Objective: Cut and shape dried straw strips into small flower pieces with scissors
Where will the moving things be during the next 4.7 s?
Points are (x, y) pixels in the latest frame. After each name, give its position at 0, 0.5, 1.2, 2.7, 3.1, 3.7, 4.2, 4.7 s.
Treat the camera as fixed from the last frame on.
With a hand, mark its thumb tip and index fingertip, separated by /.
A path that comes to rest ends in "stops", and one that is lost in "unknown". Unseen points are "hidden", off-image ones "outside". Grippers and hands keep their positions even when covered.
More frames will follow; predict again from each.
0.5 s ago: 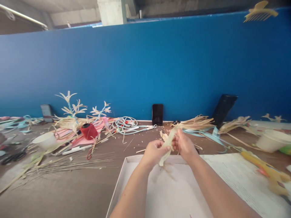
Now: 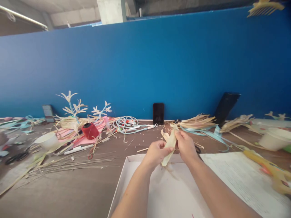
wide pale green husk: (170, 145) (169, 143) (163, 141) (167, 147) (165, 146) (164, 147) stops
left hand: (175, 148)/(170, 149) (172, 144)/(167, 148) (161, 136)/(163, 142) (163, 141)/(163, 144) (162, 142)/(162, 145) (161, 143)/(161, 146) (159, 144)/(161, 147) (160, 146)/(161, 147)
right hand: (175, 130)/(172, 132) (176, 129)/(172, 134) (165, 136)/(166, 139) (164, 138)/(165, 141) (164, 140)/(164, 142) (163, 141)/(164, 144) (163, 143)/(163, 144) (164, 144)/(166, 148)

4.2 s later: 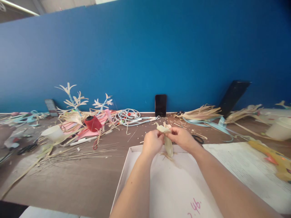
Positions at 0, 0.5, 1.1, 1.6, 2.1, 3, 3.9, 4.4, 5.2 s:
wide pale green husk: (167, 139) (168, 139) (163, 135) (185, 121) (228, 89) (195, 120) stops
thin husk strip: hidden hidden hidden (160, 129) (162, 132) (157, 125) (155, 127) (157, 127) (150, 120)
black scissors: (198, 139) (198, 139) (198, 139) (198, 139) (198, 139) (198, 139) (189, 134) (196, 118) (172, 125)
left hand: (162, 135)/(164, 138) (163, 137)/(164, 138) (159, 134)/(160, 136) (157, 134)/(159, 136) (157, 133)/(159, 135) (146, 123)/(146, 122) (147, 125)/(146, 124) (147, 125)/(146, 123) (142, 125)/(141, 123)
right hand: (166, 134)/(166, 135) (167, 135)/(169, 139) (165, 133)/(169, 138) (197, 115)/(199, 116) (215, 99)/(218, 101) (175, 127)/(173, 127) (191, 139)/(192, 139) (191, 125)/(190, 125) (174, 130)/(172, 128)

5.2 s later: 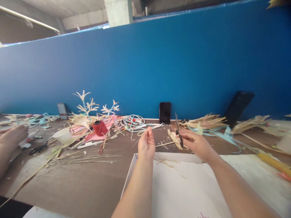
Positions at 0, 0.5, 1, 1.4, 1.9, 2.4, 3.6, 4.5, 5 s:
thin husk strip: (155, 127) (156, 126) (157, 126) (155, 125) (158, 126) (160, 133) (166, 137) (175, 142) (179, 139)
black scissors: (179, 134) (175, 141) (173, 141) (175, 139) (175, 141) (188, 139) (186, 131) (195, 128) (187, 129)
left hand: (147, 131)/(147, 129) (148, 130)/(148, 128) (148, 130)/(147, 128) (146, 130)/(145, 128) (150, 130)/(149, 128) (154, 131)/(153, 130) (167, 134)/(167, 134) (175, 140)/(174, 145) (179, 139)/(178, 138)
right hand: (179, 138)/(177, 136) (171, 147)/(174, 145) (172, 148)/(175, 146) (172, 146)/(170, 135) (171, 144)/(168, 137) (186, 140)/(189, 137) (182, 135)/(181, 129) (188, 131)/(189, 125) (180, 134)/(180, 128)

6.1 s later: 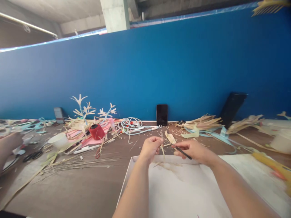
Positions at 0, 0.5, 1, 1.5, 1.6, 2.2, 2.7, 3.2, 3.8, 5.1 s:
thin husk strip: (162, 147) (159, 142) (148, 140) (153, 136) (154, 136) (165, 142) (175, 143) (172, 143) stops
black scissors: (180, 150) (188, 141) (191, 145) (191, 145) (191, 146) (200, 149) stops
left hand: (164, 138)/(162, 141) (157, 134)/(156, 134) (143, 132)/(142, 129) (147, 130)/(147, 129) (147, 130)/(148, 129) (161, 134)/(162, 134) (177, 146)/(175, 144) (173, 143)/(171, 146) (173, 144)/(170, 146) (171, 147)/(170, 144)
right hand: (176, 152)/(171, 146) (186, 143)/(189, 140) (191, 147)/(194, 149) (195, 148)/(195, 147) (195, 148)/(194, 149) (167, 146)/(164, 150) (176, 135)/(173, 133) (173, 137)/(170, 138) (175, 135)/(172, 137) (173, 137)/(171, 141)

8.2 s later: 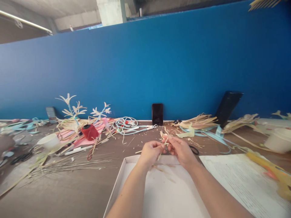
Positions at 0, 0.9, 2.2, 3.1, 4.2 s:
left hand: (166, 145)/(164, 149) (166, 146)/(163, 150) (167, 148)/(165, 152) (168, 146)/(165, 150) (168, 151)/(168, 153)
right hand: (169, 137)/(164, 138) (168, 138)/(168, 140) (176, 134)/(175, 134) (169, 139)/(166, 140) (167, 141)/(169, 144)

